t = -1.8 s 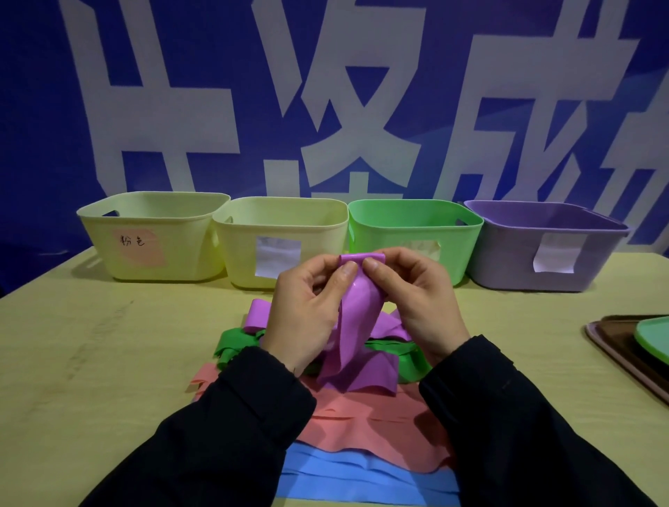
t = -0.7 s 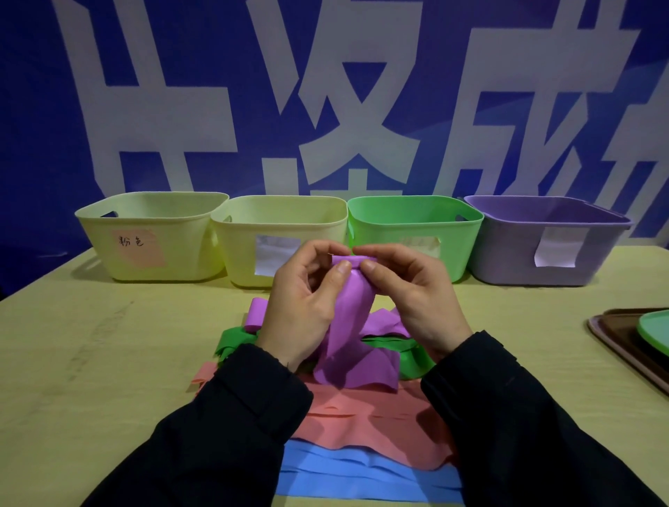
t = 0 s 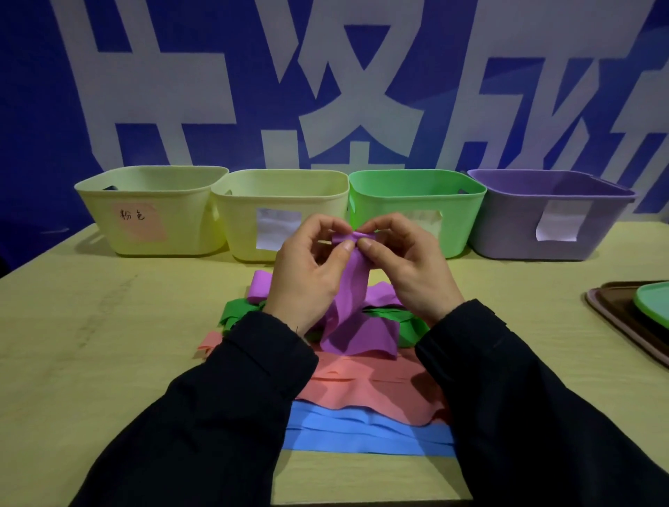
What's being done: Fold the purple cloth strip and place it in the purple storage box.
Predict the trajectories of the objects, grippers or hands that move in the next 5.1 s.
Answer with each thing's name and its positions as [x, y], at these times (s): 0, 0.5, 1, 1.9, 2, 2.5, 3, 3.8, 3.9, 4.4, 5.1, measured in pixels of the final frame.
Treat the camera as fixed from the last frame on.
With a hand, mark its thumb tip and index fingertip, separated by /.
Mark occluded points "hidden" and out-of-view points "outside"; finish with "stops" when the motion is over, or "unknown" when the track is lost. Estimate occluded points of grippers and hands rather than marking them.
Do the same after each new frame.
purple cloth strip: [350, 298] [343, 295] [345, 288] [397, 294] [398, 292] [406, 292] [393, 272] [377, 267] [376, 268] [378, 257] [367, 254]
left hand: [352, 241]/[349, 225] [350, 242]/[353, 228] [335, 212]/[347, 224] [356, 236]/[347, 222] [354, 235]/[353, 221] [361, 243]/[356, 226] [352, 234]/[357, 215] [347, 235]/[357, 213] [359, 238]/[356, 214] [341, 231]/[348, 205] [339, 232]/[347, 214]
right hand: [360, 242]/[359, 234] [361, 237]/[357, 232] [345, 242]/[345, 240] [357, 239]/[357, 235] [358, 240]/[358, 234] [373, 239]/[366, 230] [368, 234]/[368, 227] [355, 241]/[353, 238] [363, 240]/[357, 236] [371, 234]/[377, 240] [373, 247]/[380, 255]

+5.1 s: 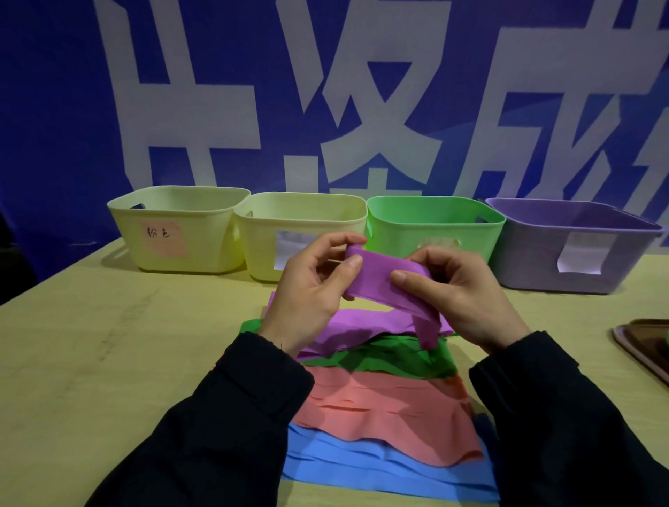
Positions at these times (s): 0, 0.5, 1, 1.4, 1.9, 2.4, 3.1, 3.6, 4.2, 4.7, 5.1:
purple cloth strip: [387, 282] [388, 278] [391, 277] [390, 279] [385, 283] [387, 280] [396, 273] [401, 268] [407, 265] [403, 274] [406, 277]
left hand: [359, 259]/[368, 241] [369, 266]/[362, 243] [368, 266]/[361, 242] [369, 264]/[373, 250] [370, 264]/[378, 244] [348, 251]/[362, 235] [344, 254]/[351, 240] [345, 255]/[350, 230] [371, 269]/[349, 252] [372, 278]/[367, 257] [374, 278]/[380, 258]
right hand: [394, 276]/[399, 283] [399, 267]/[407, 275] [401, 265]/[406, 275] [398, 265]/[405, 278] [388, 267]/[398, 278] [403, 270]/[410, 282] [426, 283]/[434, 279] [437, 267]/[430, 263] [445, 254]/[438, 257] [431, 261]/[424, 266] [425, 263]/[421, 269]

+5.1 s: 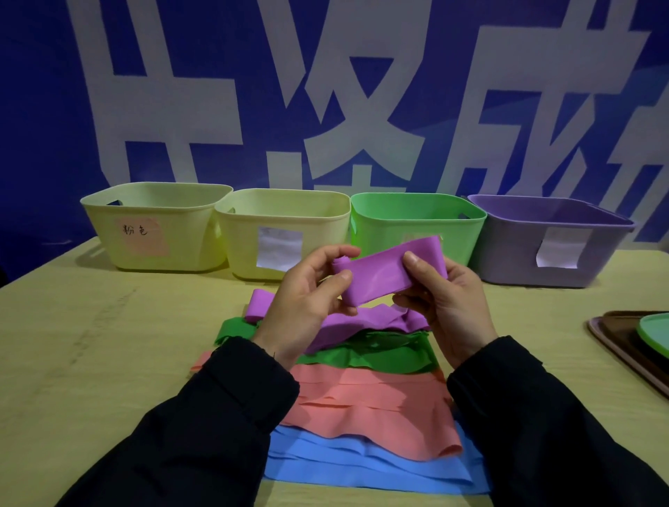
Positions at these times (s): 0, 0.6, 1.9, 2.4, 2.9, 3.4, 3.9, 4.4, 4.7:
purple cloth strip: [387, 272] [379, 270] [381, 269] [383, 267] [378, 268] [376, 272] [378, 272] [379, 275] [371, 280]
left hand: [355, 274]/[361, 253] [348, 263]/[345, 252] [343, 263]/[352, 240] [356, 268]/[347, 251] [353, 265]/[336, 255] [347, 265]/[360, 249] [358, 266]/[362, 242] [362, 274]/[363, 243] [366, 273]/[360, 257]
right hand: [406, 258]/[402, 264] [412, 252]/[404, 265] [404, 258]/[395, 260] [413, 253]/[402, 258] [413, 254]/[404, 257] [398, 260]/[387, 262] [397, 262]/[385, 264] [394, 266]/[386, 266] [382, 275]/[373, 271]

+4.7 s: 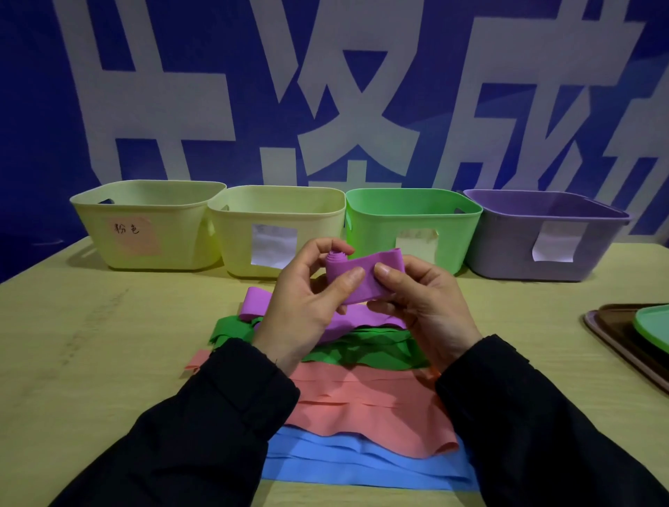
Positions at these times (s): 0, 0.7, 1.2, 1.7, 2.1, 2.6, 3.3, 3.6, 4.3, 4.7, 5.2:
purple cloth strip: [366, 276] [366, 279] [358, 274] [360, 275] [363, 276] [376, 258] [532, 211] [530, 202] hidden hidden hidden
purple cloth strip: [344, 320] [344, 320] [344, 320] [344, 320] [344, 320] [344, 320] [344, 320] [344, 320] [344, 320] [344, 320] [301, 343]
left hand: [361, 270]/[354, 253] [362, 275]/[353, 251] [366, 274]/[353, 250] [359, 280]/[361, 256] [360, 274]/[362, 248] [381, 259]/[383, 251] [530, 206]/[521, 198] [521, 209]/[518, 192] [460, 219]/[461, 219] [292, 280]/[299, 279] [279, 331]/[254, 317]
right hand: [377, 271]/[367, 266] [381, 270]/[375, 267] [376, 274]/[368, 269] [373, 279]/[380, 271] [372, 279]/[380, 272] [384, 271]/[396, 269] [539, 215]/[546, 215] [534, 201]/[540, 199] [465, 218]/[466, 226] [345, 279]/[343, 285] [334, 301]/[327, 304]

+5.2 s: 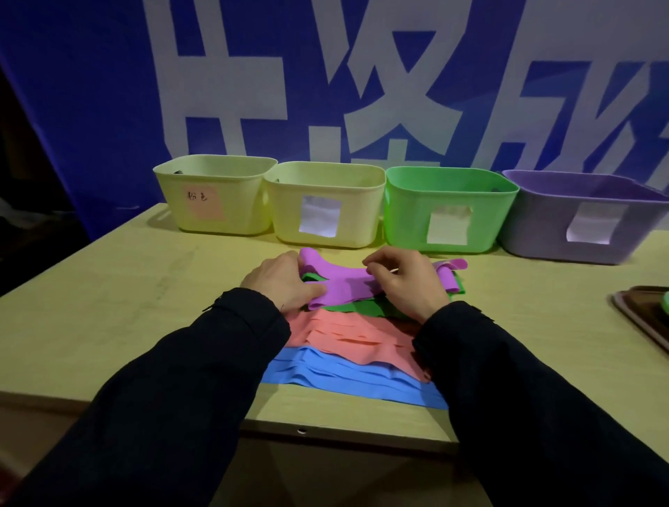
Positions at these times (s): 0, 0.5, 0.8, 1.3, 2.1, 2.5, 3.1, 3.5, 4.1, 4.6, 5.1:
purple cloth strip: [347, 289] [348, 245] [391, 215] [395, 264] [410, 204] [393, 279] [389, 281] [386, 284] [385, 283] [387, 270] [391, 260]
left hand: [324, 287]/[303, 274] [318, 196]/[331, 182] [398, 170]/[395, 130] [385, 220]/[393, 230] [409, 95]/[419, 123] [383, 218]/[385, 245] [384, 236]/[392, 225] [391, 232]/[393, 228] [386, 237]/[389, 231] [387, 222]/[385, 200] [388, 216]/[397, 220]
right hand: [372, 265]/[365, 267] [391, 241]/[385, 233] [409, 190]/[393, 180] [386, 240]/[388, 238] [407, 157]/[403, 167] [395, 222]/[394, 234] [399, 235]/[399, 228] [397, 238]/[399, 224] [396, 241]/[398, 227] [412, 220]/[412, 213] [405, 228]/[397, 230]

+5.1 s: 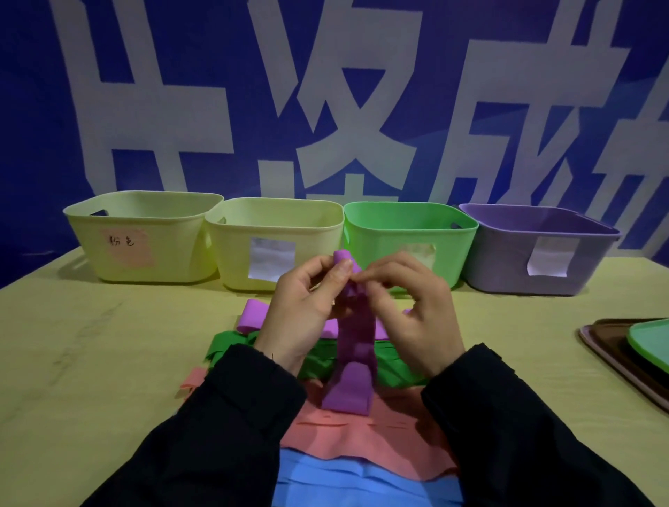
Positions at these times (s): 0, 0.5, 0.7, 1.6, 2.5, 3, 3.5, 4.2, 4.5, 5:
purple cloth strip: [355, 337] [384, 330] [389, 332] [395, 327] [393, 331] [392, 330] [391, 324] [382, 308] [382, 306] [377, 301]
left hand: [349, 264]/[359, 269] [356, 270]/[360, 260] [356, 269]/[349, 260] [363, 273]/[360, 264] [367, 284]/[372, 272] [360, 282]/[367, 261] [367, 284]/[369, 260] [359, 278]/[367, 270] [362, 281]/[356, 265] [358, 276]/[356, 273]
right hand: [368, 279]/[360, 281] [368, 271]/[374, 269] [363, 278]/[363, 269] [366, 277]/[366, 270] [370, 290]/[358, 275] [366, 284]/[364, 285] [370, 276]/[370, 282] [370, 282]/[376, 296] [372, 282]/[372, 287] [374, 282]/[378, 285]

